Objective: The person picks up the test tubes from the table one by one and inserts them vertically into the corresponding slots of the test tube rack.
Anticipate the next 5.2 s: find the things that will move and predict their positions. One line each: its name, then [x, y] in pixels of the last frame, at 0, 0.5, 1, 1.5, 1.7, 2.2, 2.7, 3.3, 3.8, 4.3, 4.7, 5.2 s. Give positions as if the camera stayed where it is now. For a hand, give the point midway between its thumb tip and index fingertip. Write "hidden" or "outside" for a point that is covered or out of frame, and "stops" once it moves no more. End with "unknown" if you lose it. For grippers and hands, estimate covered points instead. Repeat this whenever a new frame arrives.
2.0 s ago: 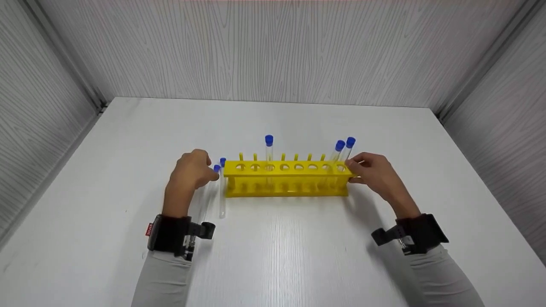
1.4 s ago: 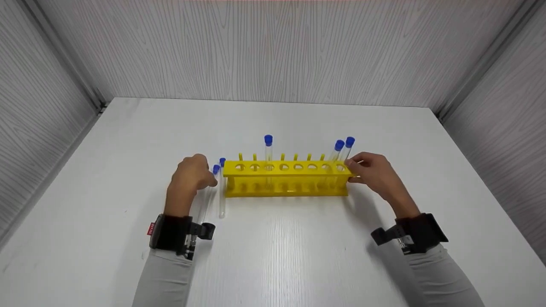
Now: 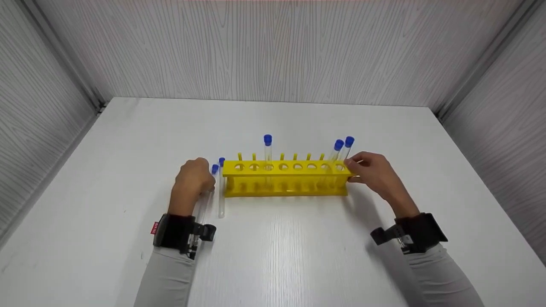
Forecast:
clear test tube with blue cap: [207, 194] [206, 194] [206, 194] [206, 194] [206, 194] [204, 192] [202, 190] [202, 186] [205, 179] [209, 172] [212, 169] [219, 165]
left hand: [206, 176] [205, 176] [205, 175] [204, 177] [204, 177] [203, 175] [202, 171] [203, 167] [206, 162] [210, 154] [216, 152] [219, 145]

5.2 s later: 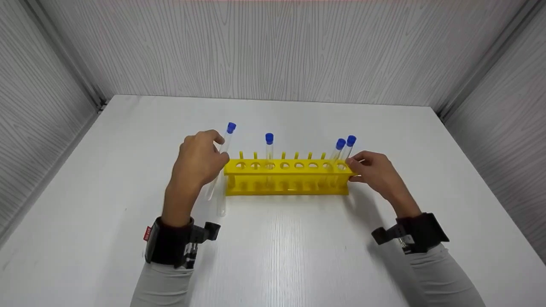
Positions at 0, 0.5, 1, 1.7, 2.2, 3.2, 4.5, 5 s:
clear test tube with blue cap: [220, 163] [228, 160] [234, 153] [235, 141] [236, 138] [249, 146] [255, 160] [256, 160]
left hand: [221, 144] [228, 141] [231, 136] [229, 127] [229, 127] [244, 137] [249, 151] [249, 153]

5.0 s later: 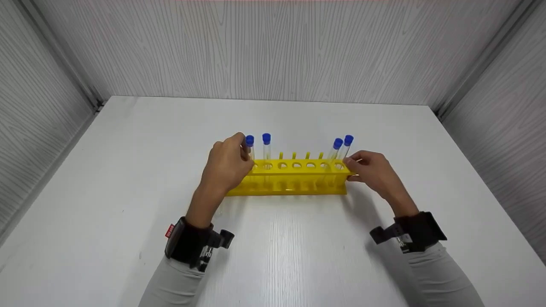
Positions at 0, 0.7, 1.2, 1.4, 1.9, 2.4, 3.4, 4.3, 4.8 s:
left hand: [246, 153] [247, 154] [246, 154] [247, 154] [247, 153] [244, 152] [216, 141] [216, 158] [215, 165]

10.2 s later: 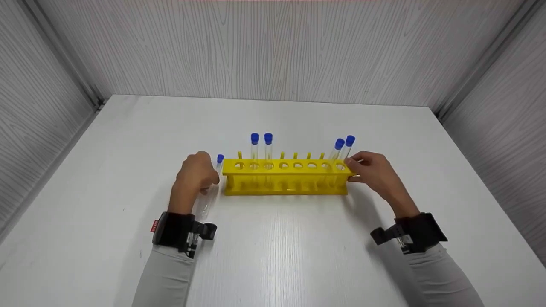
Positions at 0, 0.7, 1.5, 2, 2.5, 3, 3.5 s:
clear test tube with blue cap: [212, 186] [212, 178] [215, 169] [223, 166] [229, 164] [232, 158] [232, 149]
left hand: [209, 171] [211, 167] [215, 156] [222, 152] [229, 149] [231, 145] [230, 134]

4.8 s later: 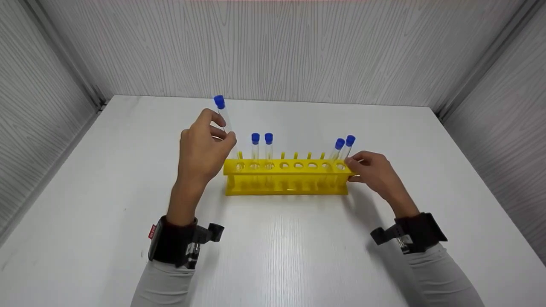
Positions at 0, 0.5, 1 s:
clear test tube with blue cap: [230, 134] [233, 140] [237, 146]
left hand: [226, 126] [228, 130] [232, 135]

